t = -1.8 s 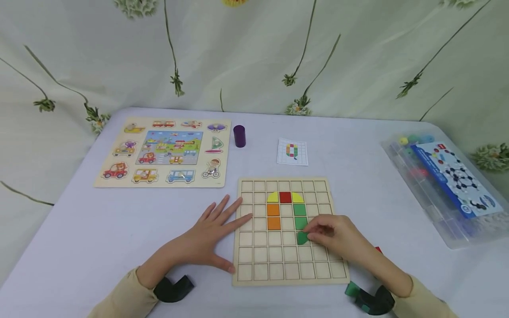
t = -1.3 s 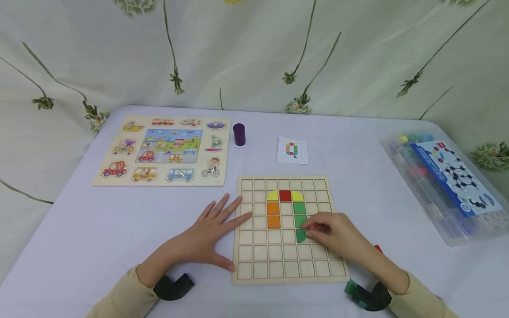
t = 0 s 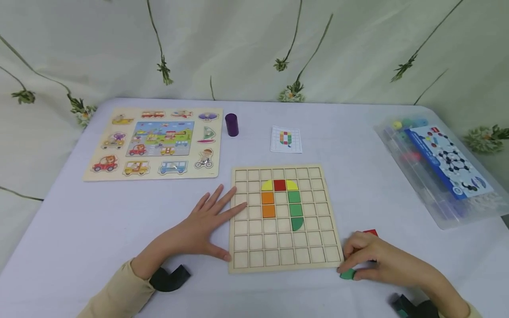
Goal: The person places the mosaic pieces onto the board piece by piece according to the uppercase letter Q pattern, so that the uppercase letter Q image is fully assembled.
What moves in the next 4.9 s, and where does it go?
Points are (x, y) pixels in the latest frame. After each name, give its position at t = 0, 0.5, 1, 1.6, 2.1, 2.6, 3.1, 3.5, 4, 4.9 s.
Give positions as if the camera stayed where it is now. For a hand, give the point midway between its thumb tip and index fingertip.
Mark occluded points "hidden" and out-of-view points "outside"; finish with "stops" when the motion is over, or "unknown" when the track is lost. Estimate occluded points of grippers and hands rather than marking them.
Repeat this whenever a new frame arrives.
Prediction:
green quarter-circle mosaic piece: (348, 274) (355, 277) (355, 269) (303, 213) (276, 212) (268, 222) stops
right hand: (337, 277) (344, 282) (343, 270) (292, 211) (263, 209) (256, 219) (256, 223) (258, 225) (281, 208) (361, 238)

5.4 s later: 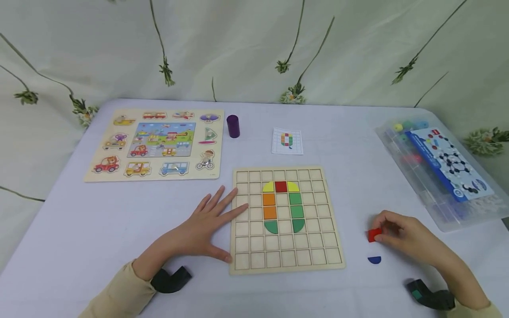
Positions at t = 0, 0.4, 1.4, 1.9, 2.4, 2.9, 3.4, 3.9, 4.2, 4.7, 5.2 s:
red square mosaic piece: (375, 235) (368, 210) (286, 223) stops
blue semicircle mosaic piece: (375, 260) (375, 260) (375, 260) (375, 260) (375, 260) (375, 260) (375, 260) (373, 257) (364, 243) (318, 226) (304, 236)
right hand: (364, 235) (358, 209) (282, 220) (280, 224) (283, 217) (352, 209) (365, 257) (363, 259) (353, 244) (309, 228) (293, 238)

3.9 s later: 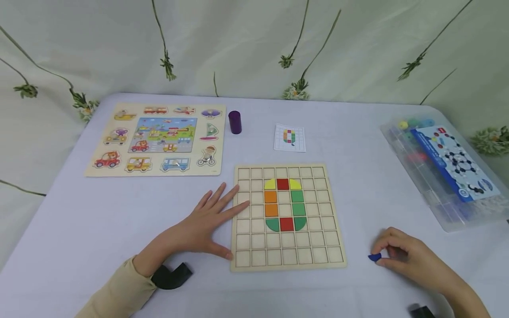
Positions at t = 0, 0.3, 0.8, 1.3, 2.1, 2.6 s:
blue semicircle mosaic piece: (375, 257) (366, 242) (320, 225) (305, 234) (301, 237) (301, 238)
right hand: (364, 258) (355, 243) (310, 227) (294, 236) (291, 242) (290, 242)

